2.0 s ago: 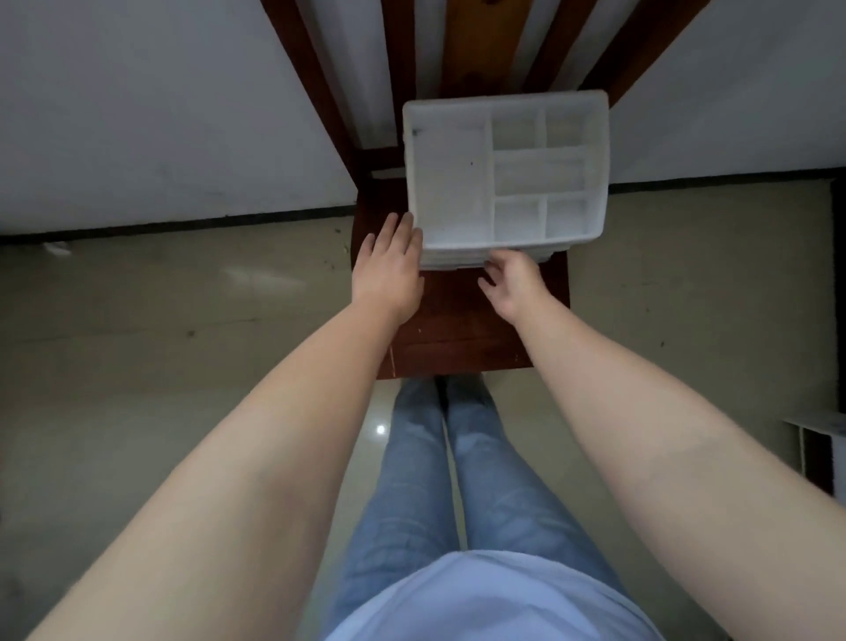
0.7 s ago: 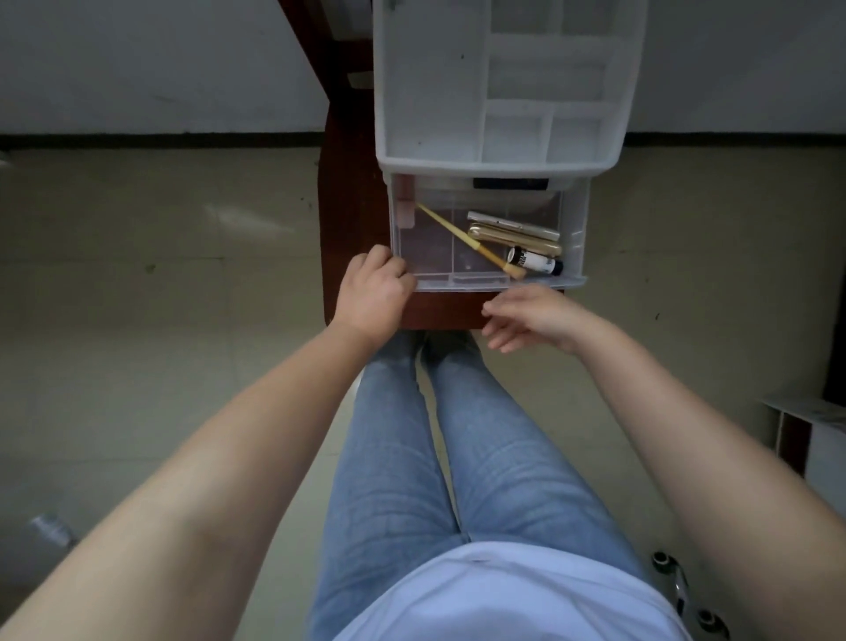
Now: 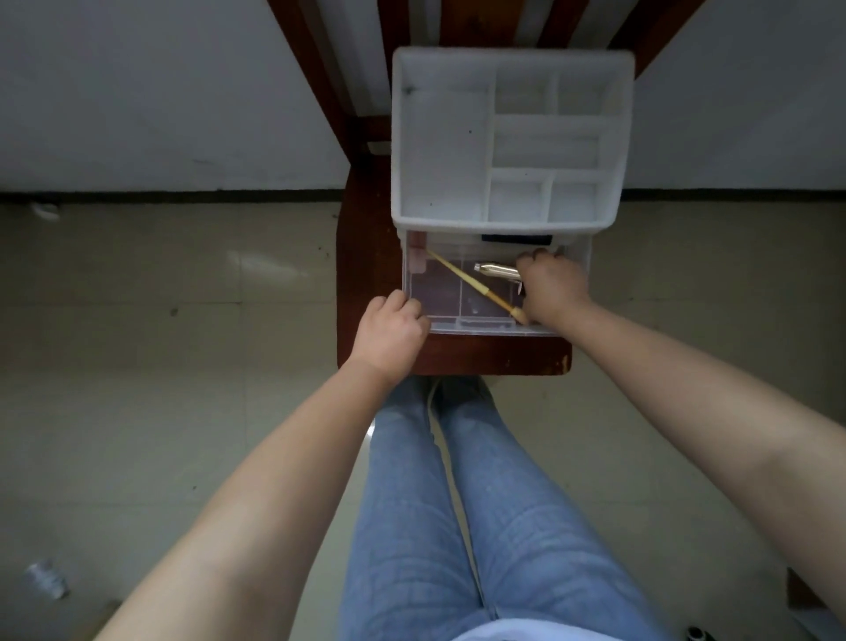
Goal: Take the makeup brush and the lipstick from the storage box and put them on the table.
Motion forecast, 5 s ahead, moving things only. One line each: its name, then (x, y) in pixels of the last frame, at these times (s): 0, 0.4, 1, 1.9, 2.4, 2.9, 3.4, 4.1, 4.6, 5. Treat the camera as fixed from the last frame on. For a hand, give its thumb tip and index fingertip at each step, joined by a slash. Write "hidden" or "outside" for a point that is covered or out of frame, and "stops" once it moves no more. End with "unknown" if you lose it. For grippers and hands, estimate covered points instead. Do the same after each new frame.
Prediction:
clear plastic drawer: (492, 286) (492, 286) (492, 286) (492, 286) (492, 286) (492, 286) (492, 286) (491, 250) (463, 252) (463, 252)
bunch of gold and silver cosmetic tubes: (509, 274) (513, 372) (515, 357) (509, 356) (507, 355) (514, 340) (515, 349) (489, 267) (593, 280) outside
yellow makeup brush with pink and navy lipsticks: (478, 287) (478, 287) (478, 287) (478, 287) (488, 295) (492, 289) (505, 291) (422, 228) (571, 135) outside
left hand: (388, 379)/(403, 361) (403, 324)/(412, 318) (437, 275)/(444, 250) (435, 283)/(441, 272) (479, 295)/(497, 272) (487, 287)/(489, 270) (504, 293)/(504, 276) (417, 273)/(403, 246) (547, 174)/(541, 145) outside
right hand: (526, 309)/(525, 270) (545, 395)/(537, 375) (559, 396)/(543, 371) (546, 383)/(533, 355) (546, 387)/(531, 365) (552, 377)/(540, 352) (557, 385)/(542, 359) (514, 288)/(508, 242) (632, 302)/(619, 267) outside

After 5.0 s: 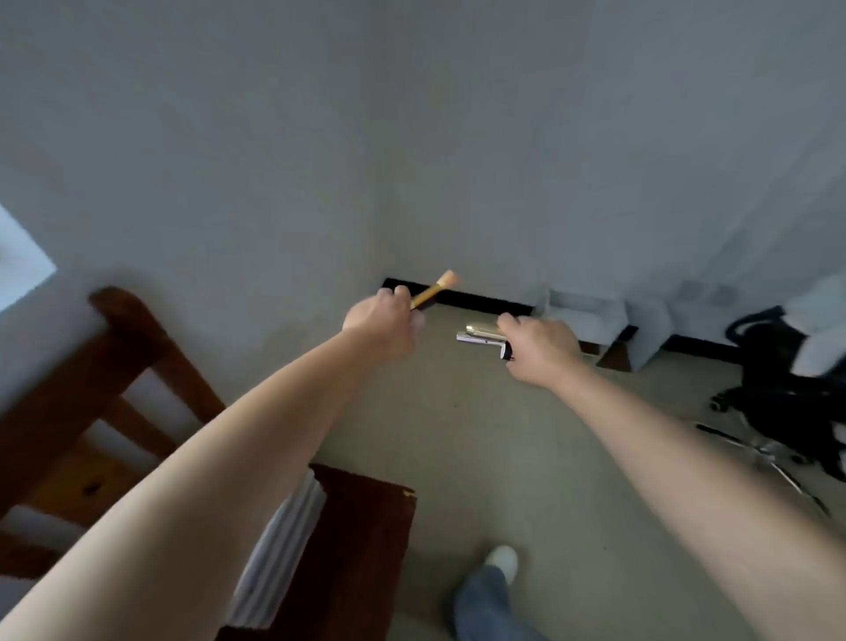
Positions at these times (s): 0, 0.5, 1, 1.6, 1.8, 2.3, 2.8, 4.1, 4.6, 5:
bunch of gold and silver cosmetic tubes: (490, 340) outside hidden hidden hidden hidden hidden hidden hidden hidden
yellow makeup brush with pink and navy lipsticks: (424, 297) outside hidden hidden hidden hidden hidden hidden hidden hidden
left hand: (412, 315)/(399, 306) outside unknown
right hand: (511, 350)/(505, 325) outside unknown

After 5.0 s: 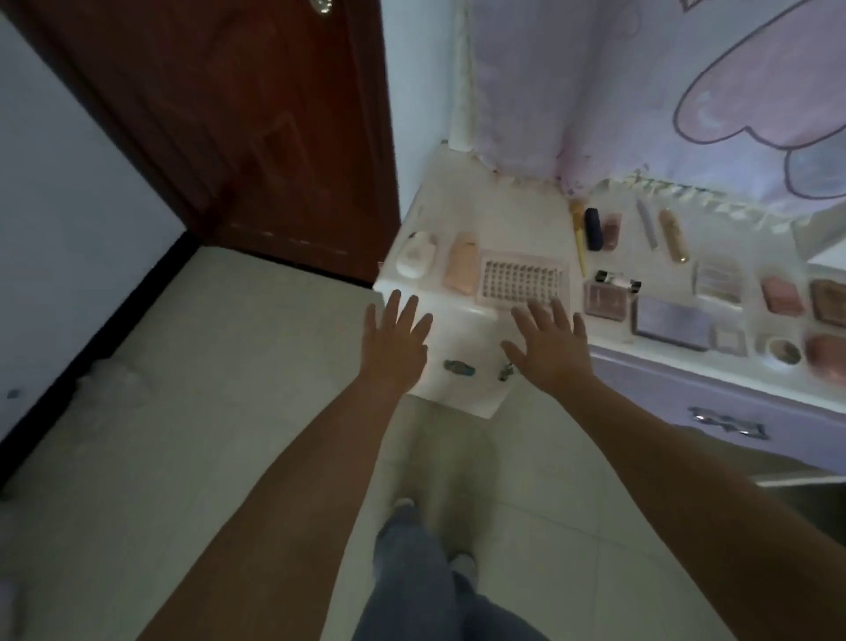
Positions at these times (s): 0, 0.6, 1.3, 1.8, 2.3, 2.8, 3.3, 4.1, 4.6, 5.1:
left hand: (426, 338)/(427, 303) outside unknown
right hand: (506, 338)/(518, 302) outside unknown

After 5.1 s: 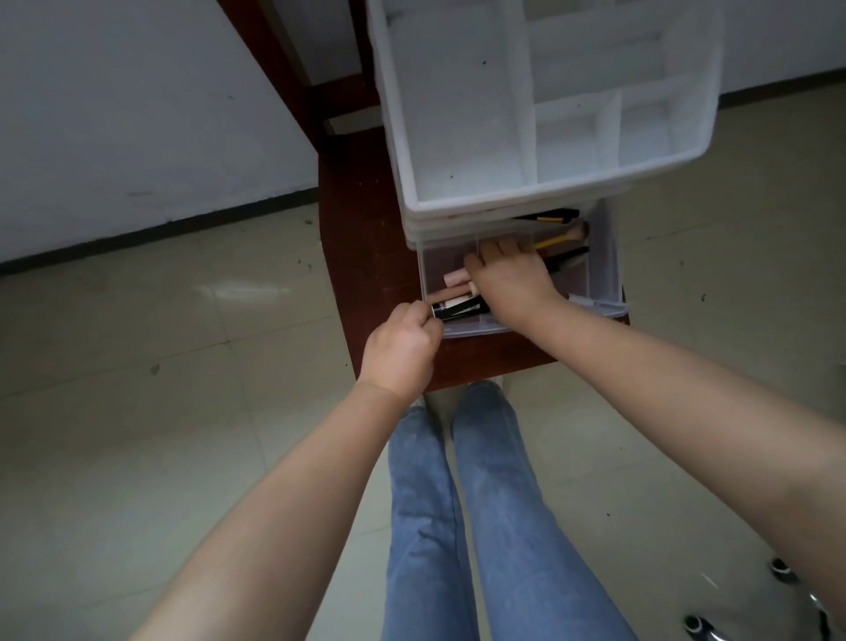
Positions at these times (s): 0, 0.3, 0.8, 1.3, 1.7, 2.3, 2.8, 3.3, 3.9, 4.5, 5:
bunch of pink, red and black makeup sticks: (469, 278) (478, 279) (477, 270) (476, 279) (477, 282) (495, 292) (514, 278) (518, 292) (532, 274) (509, 296) (513, 271)
right hand: (494, 287)/(474, 256) (498, 291)/(479, 259) (498, 273)/(486, 252) (473, 261)/(468, 257) (490, 263)/(475, 254) (511, 301)/(496, 287) (533, 276)/(520, 260) (540, 281)/(516, 267) (541, 278)/(530, 259) (517, 296)/(500, 276) (530, 284)/(517, 253)

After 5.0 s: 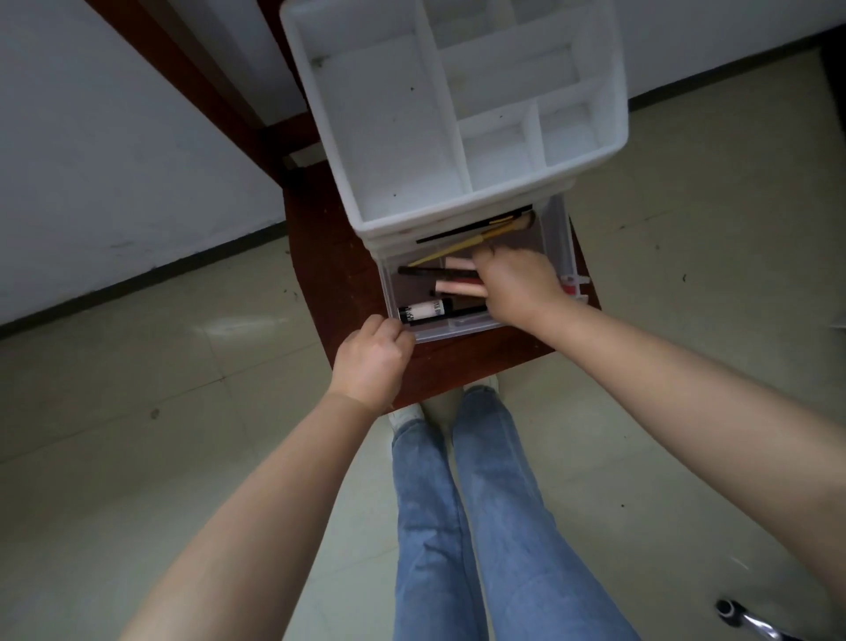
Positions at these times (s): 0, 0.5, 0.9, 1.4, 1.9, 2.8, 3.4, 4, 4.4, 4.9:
clear plastic drawer: (476, 278) (476, 278) (476, 278) (476, 278) (476, 278) (476, 278) (476, 278) (483, 254) (463, 234) hidden
bunch of pink, red and black makeup sticks: (476, 279) (516, 348) (516, 353) (514, 353) (513, 354) (510, 348) (506, 348) (502, 310) (477, 266) (746, 324)
bunch of black makeup pencils and a brush: (436, 311) (476, 302) (475, 301) (505, 288) (487, 290) (500, 266) (505, 278) (461, 277) (390, 288) (733, 201)
left hand: (370, 384)/(391, 365) (450, 313)/(435, 298) (447, 321)/(437, 303) (487, 303)/(491, 281) (477, 311)/(463, 284) (467, 277)/(471, 258) (468, 281)/(473, 254) (426, 302)/(416, 270) (360, 325)/(351, 288) (625, 185)/(653, 153)
right hand: (493, 289)/(477, 261) (543, 346)/(520, 317) (538, 339)/(514, 317) (541, 342)/(514, 320) (542, 341)/(510, 313) (543, 337)/(508, 303) (540, 336)/(507, 310) (528, 309)/(505, 282) (498, 277)/(483, 252) (765, 342)/(758, 297)

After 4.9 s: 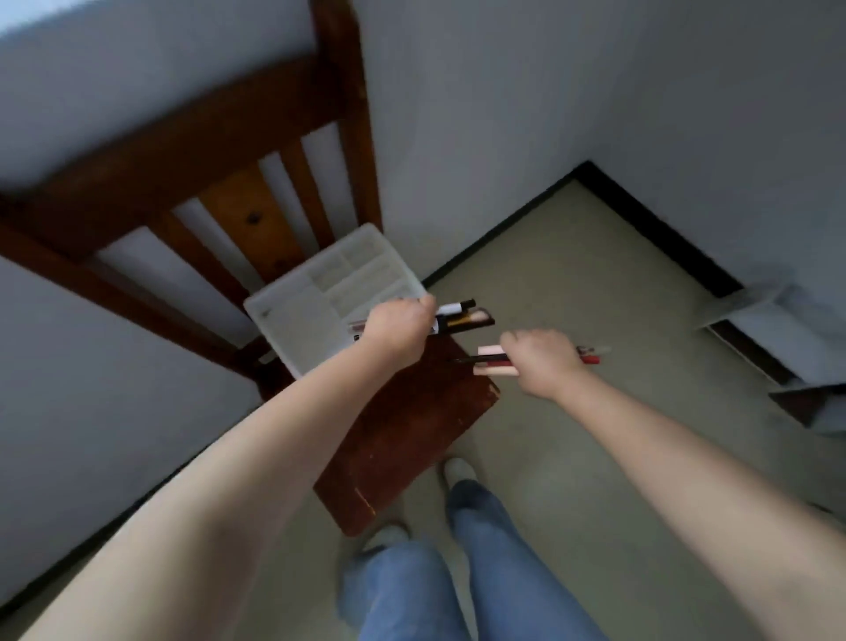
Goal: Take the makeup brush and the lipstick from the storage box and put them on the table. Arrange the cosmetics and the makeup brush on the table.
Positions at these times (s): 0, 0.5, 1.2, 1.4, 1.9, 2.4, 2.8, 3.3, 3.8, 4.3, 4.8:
bunch of pink, red and black makeup sticks: (509, 359) outside hidden hidden hidden hidden hidden hidden hidden hidden hidden
bunch of black makeup pencils and a brush: (447, 319) outside hidden hidden hidden hidden hidden hidden hidden hidden hidden
left hand: (415, 321)/(424, 305) outside unknown
right hand: (519, 365)/(509, 345) outside unknown

